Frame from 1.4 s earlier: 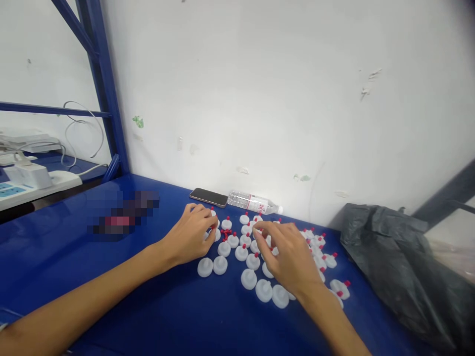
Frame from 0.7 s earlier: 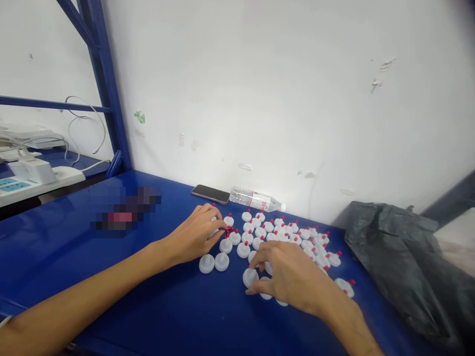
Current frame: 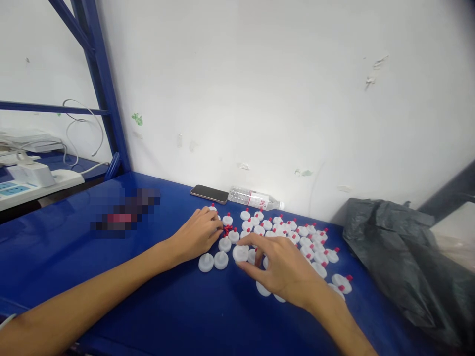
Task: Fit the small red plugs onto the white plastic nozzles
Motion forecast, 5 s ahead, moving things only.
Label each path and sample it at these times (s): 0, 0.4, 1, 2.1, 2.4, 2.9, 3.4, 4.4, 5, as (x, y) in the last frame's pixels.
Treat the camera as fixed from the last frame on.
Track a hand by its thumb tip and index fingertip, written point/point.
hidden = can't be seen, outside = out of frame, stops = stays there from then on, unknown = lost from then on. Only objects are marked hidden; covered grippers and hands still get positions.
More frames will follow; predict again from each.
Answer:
white plastic nozzle: (240, 254) (242, 243) (244, 239) (242, 239) (239, 241) (236, 240) (234, 238) (238, 241) (224, 209)
small red plug: hidden (225, 228) (234, 229) (233, 233) (231, 233) (228, 231) (228, 231) (230, 234) hidden
left hand: (221, 230)/(223, 232) (221, 227)/(224, 228) (228, 232)/(235, 229) (230, 235)/(232, 237) (230, 234)/(229, 242) (228, 235)/(225, 246) (229, 233)/(220, 250) (231, 239)/(221, 252) (215, 209)/(209, 223)
right hand: (241, 263)/(237, 251) (243, 250)/(235, 237) (243, 244)/(241, 229) (240, 246)/(235, 224) (238, 250)/(234, 222) (243, 250)/(233, 228) (241, 249)/(231, 232) (239, 249)/(232, 229) (257, 231)/(254, 219)

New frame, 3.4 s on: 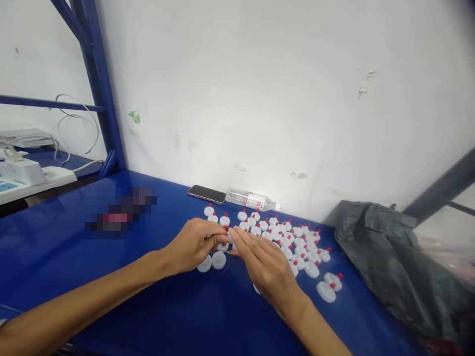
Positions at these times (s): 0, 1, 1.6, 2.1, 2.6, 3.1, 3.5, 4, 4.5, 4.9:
white plastic nozzle: (232, 238) (236, 241) (222, 210) (195, 234) hidden hidden hidden hidden hidden hidden
white plastic nozzle: (258, 287) (258, 287) (258, 287) (258, 278) (246, 273) (244, 261) (243, 249) (244, 240) stops
small red plug: hidden hidden hidden hidden hidden hidden (223, 228) (228, 227) (237, 233) (234, 234)
left hand: (228, 234)/(218, 250) (229, 239)/(219, 252) (214, 209)/(207, 224) (201, 212)/(190, 223) (218, 227)/(222, 227) (222, 230)/(224, 231) (221, 229)/(221, 229) (224, 230)/(229, 229) (227, 236)/(239, 234) (229, 236)/(233, 235)
right hand: (240, 249)/(229, 232) (237, 249)/(231, 229) (255, 231)/(252, 220) (260, 275)/(257, 279) (246, 284)/(242, 270) (242, 267)/(241, 255) (243, 256)/(238, 243) (244, 246)/(238, 230) (242, 247)/(238, 236) (242, 245)/(238, 234)

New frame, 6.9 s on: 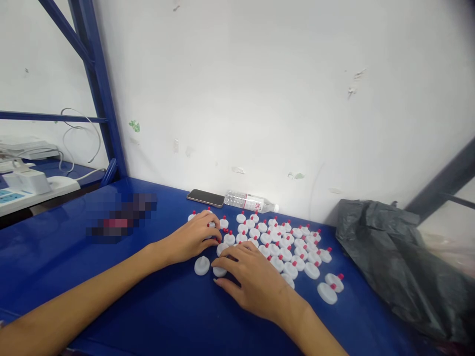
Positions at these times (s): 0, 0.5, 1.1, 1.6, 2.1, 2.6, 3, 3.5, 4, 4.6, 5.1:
white plastic nozzle: (220, 269) (221, 271) (232, 241) (234, 245) (237, 241) (232, 244) (218, 209) (197, 219) (197, 221) hidden hidden
white plastic nozzle: (202, 266) (202, 266) (202, 266) (202, 266) (202, 266) (202, 266) (202, 266) (202, 266) (203, 266) (208, 263) (221, 257)
small red plug: hidden (221, 237) (230, 232) (232, 236) (228, 233) (225, 234) hidden hidden hidden hidden hidden
left hand: (217, 242)/(220, 243) (220, 240)/(221, 241) (222, 236)/(231, 236) (224, 240)/(234, 241) (222, 235)/(227, 239) (222, 238)/(219, 251) (212, 206)/(216, 207) (205, 210)/(204, 215) (201, 214)/(198, 220) (212, 238)/(218, 237) (216, 238)/(218, 238)
right hand: (217, 282)/(211, 269) (219, 275)/(211, 269) (242, 252)/(225, 251) (240, 255)/(222, 250) (234, 249)/(238, 227) (234, 254)/(229, 234) (237, 245)/(228, 233) (204, 289)/(195, 273) (200, 296)/(193, 278) (205, 290)/(196, 275) (219, 266)/(212, 267)

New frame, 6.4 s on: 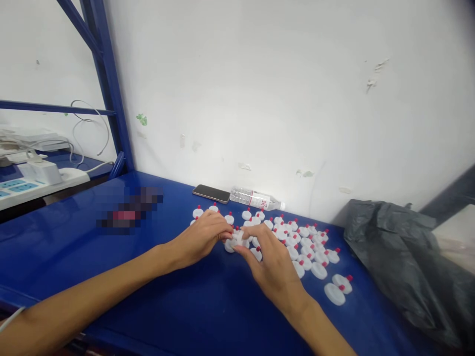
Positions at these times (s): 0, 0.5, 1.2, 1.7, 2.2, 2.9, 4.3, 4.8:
white plastic nozzle: hidden hidden (285, 289) (285, 289) (268, 291) (236, 271) (246, 242) (239, 243)
left hand: (230, 233)/(233, 238) (229, 236)/(229, 250) (219, 239)/(221, 245) (220, 244)/(225, 245) unknown
right hand: (240, 244)/(242, 241) (245, 248)/(237, 254) (275, 222)/(270, 226) (290, 217)/(291, 230) (273, 299)/(267, 292) (229, 281)/(229, 265) (241, 250)/(238, 233) (233, 253)/(231, 238)

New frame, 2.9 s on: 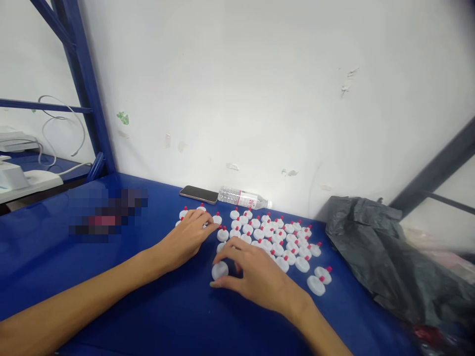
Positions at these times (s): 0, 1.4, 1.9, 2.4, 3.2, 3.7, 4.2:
white plastic nozzle: (220, 271) (230, 242) (223, 243) hidden hidden hidden hidden
white plastic nozzle: (221, 248) (221, 248) (221, 248) (221, 248) (219, 258) (219, 259) (227, 247)
small red plug: (220, 226) (222, 235) (217, 236) hidden hidden hidden hidden
left hand: (199, 228)/(219, 227) (216, 233)/(216, 247) (215, 234)/(209, 251) (207, 235)/(206, 239) (213, 236)/(216, 233) (219, 233)/(222, 233) (221, 233)/(225, 235)
right hand: (214, 282)/(214, 266) (225, 250)/(223, 234) (218, 254)/(216, 238) (234, 243)/(231, 241) (219, 265)/(221, 257) (218, 266)/(219, 258) (225, 253)/(219, 240)

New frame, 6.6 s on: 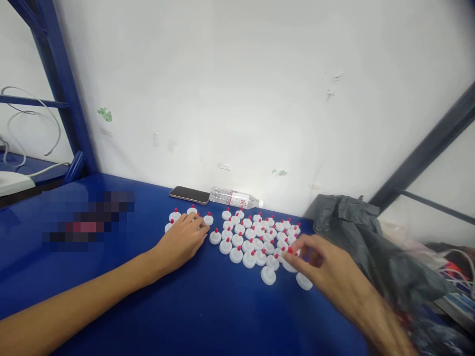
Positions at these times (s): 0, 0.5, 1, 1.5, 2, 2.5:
white plastic nozzle: (268, 276) (268, 276) (256, 285) (246, 266) (234, 258) (231, 258)
right hand: (287, 255)/(291, 259) (291, 273)/(286, 264) (260, 299)/(254, 275) (247, 274)/(242, 261) (233, 269)/(230, 243) (228, 270)/(224, 245)

